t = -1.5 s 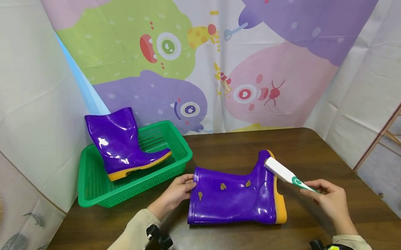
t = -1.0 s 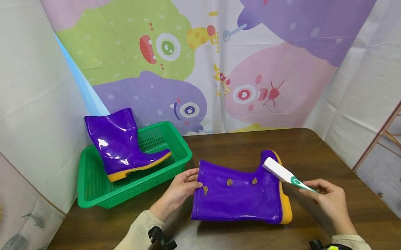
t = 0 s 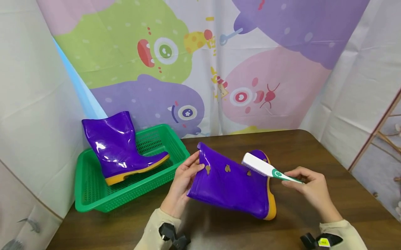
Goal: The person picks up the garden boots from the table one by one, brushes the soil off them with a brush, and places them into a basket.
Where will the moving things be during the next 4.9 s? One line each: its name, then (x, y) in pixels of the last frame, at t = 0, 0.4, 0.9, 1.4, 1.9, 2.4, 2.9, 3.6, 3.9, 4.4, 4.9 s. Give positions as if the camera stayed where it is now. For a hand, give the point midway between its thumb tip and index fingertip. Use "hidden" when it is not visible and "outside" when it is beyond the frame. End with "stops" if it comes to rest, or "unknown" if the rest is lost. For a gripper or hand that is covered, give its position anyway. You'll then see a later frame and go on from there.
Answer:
purple rubber boot with yellow sole: (236, 186) (228, 177) (225, 171) (222, 176) (223, 173) stops
white and green scrub brush: (269, 171) (250, 164) (235, 157) (217, 166) (229, 159) (238, 154) (243, 150) (235, 159) (238, 161) (251, 160) (236, 156)
left hand: (201, 157) (196, 148) (194, 146) (191, 146) stops
right hand: (277, 176) (261, 168) (245, 162) (229, 169) (240, 162) (247, 159) (252, 156) (243, 163) (246, 164) (259, 162) (246, 160)

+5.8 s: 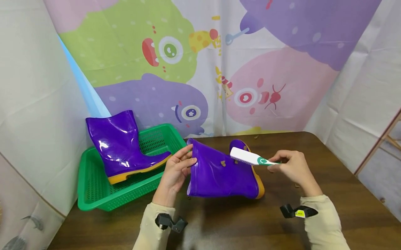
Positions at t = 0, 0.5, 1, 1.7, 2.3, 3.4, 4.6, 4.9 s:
white and green scrub brush: (256, 159) (241, 167) (258, 164) (241, 158) (243, 172) (255, 176) (275, 172) (276, 171)
right hand: (262, 163) (252, 169) (266, 166) (249, 164) (250, 180) (262, 180) (278, 177) (279, 176)

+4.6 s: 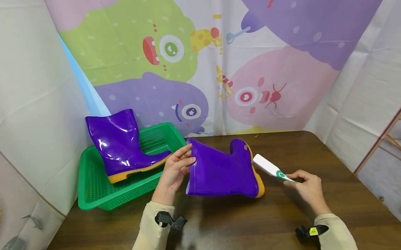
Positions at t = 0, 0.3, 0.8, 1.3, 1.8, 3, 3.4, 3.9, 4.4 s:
white and green scrub brush: (275, 171) (276, 171) (273, 161) (255, 150) (253, 151) (264, 142) (249, 154) (258, 154) (266, 153)
right hand: (279, 176) (280, 175) (276, 167) (259, 156) (256, 158) (267, 152) (254, 158) (263, 160) (269, 160)

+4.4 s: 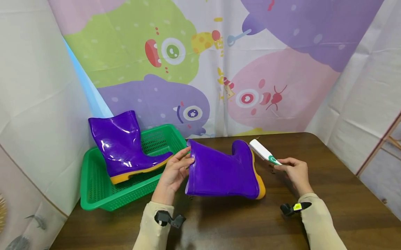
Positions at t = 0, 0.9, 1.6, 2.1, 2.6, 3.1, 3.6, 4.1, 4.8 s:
purple rubber boot with yellow sole: (226, 174) (227, 174) (234, 171) (233, 168) (227, 161) (226, 160) (217, 157) (218, 165) (240, 170)
white and green scrub brush: (267, 155) (265, 154) (268, 154) (273, 152) (274, 151) (275, 151) stops
left hand: (190, 152) (191, 156) (204, 154) (215, 144) (217, 134) (219, 130) (218, 126) (221, 124) (225, 135)
right hand: (270, 162) (270, 161) (272, 161) (276, 160) (276, 159) (278, 158) stops

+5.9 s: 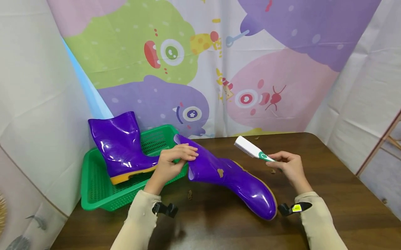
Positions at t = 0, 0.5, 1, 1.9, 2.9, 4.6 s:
white and green scrub brush: (256, 151) (241, 160) (239, 163) (240, 177) (233, 176) (256, 160)
left hand: (191, 156) (186, 161) (184, 163) stops
right hand: (262, 158) (249, 163) (246, 165) (249, 177) (243, 177) (263, 162)

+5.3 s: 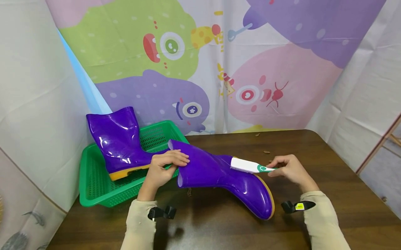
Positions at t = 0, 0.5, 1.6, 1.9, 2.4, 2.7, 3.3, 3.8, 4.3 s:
white and green scrub brush: (255, 167) (264, 168) (258, 156) (250, 166) (253, 166) (259, 167) (277, 163) (285, 162) (290, 161)
right hand: (263, 169) (272, 169) (265, 160) (258, 166) (262, 168) (267, 167) (282, 165) (289, 164) (293, 164)

